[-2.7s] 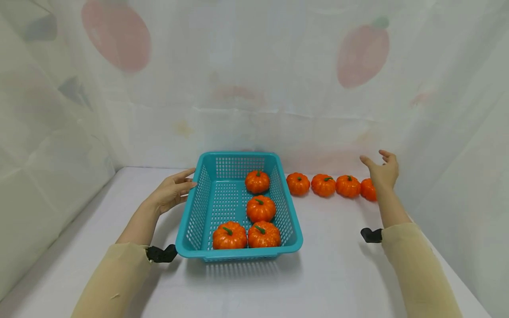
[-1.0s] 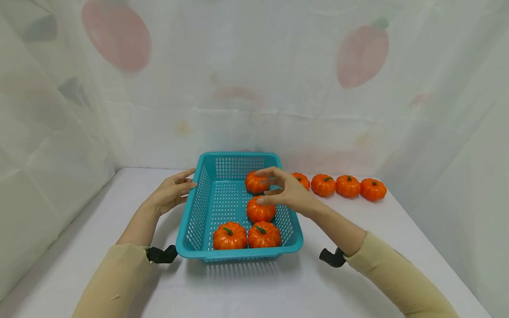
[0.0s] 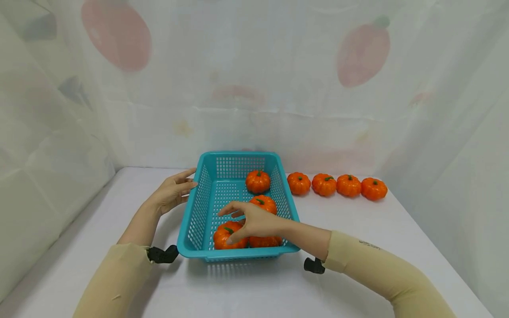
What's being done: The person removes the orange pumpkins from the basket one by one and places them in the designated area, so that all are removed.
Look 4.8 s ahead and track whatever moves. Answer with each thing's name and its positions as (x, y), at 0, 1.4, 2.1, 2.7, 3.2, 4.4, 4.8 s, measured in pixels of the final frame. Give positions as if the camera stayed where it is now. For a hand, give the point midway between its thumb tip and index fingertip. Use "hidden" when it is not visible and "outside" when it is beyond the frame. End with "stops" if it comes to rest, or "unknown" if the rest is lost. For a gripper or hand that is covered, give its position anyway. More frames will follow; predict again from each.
small orange pumpkin: (231, 237) (226, 237) (225, 237) (224, 233) (227, 222) (273, 177) (287, 175)
right hand: (216, 229) (221, 238) (216, 239) (217, 235) (221, 222) (273, 176) (287, 172)

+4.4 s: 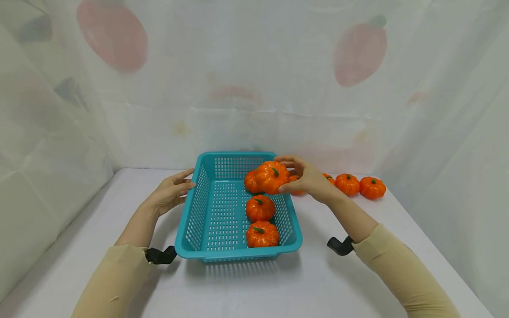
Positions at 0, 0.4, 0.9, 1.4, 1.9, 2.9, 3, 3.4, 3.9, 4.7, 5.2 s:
small orange pumpkin: (271, 177) (285, 174) (300, 177) (304, 186) (304, 194) (305, 206) stops
right hand: (271, 175) (285, 172) (300, 174) (303, 184) (301, 191) (302, 202) (303, 202) (302, 202) (303, 201) (307, 187) (306, 178)

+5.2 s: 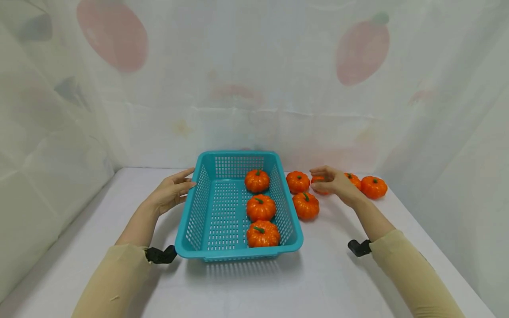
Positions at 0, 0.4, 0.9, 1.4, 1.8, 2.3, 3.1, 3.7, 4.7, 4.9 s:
small orange pumpkin: (263, 235) (263, 235) (263, 235) (263, 235) (263, 235) (260, 236) (255, 235) (254, 234) (252, 219) (254, 212)
right hand: (306, 178) (297, 174) (275, 187) (255, 216) (250, 224) (247, 235) (246, 241) (244, 243) (239, 219) (241, 209)

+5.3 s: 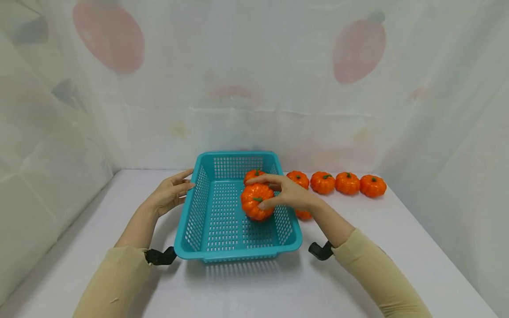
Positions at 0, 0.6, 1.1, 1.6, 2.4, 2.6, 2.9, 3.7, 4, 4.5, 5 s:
small orange pumpkin: (258, 201) (271, 191) (289, 184) (307, 179) (332, 186) (337, 192) (337, 196) (333, 205) stops
right hand: (247, 196) (264, 185) (282, 177) (302, 171) (327, 180) (332, 184) (334, 189) (330, 197) stops

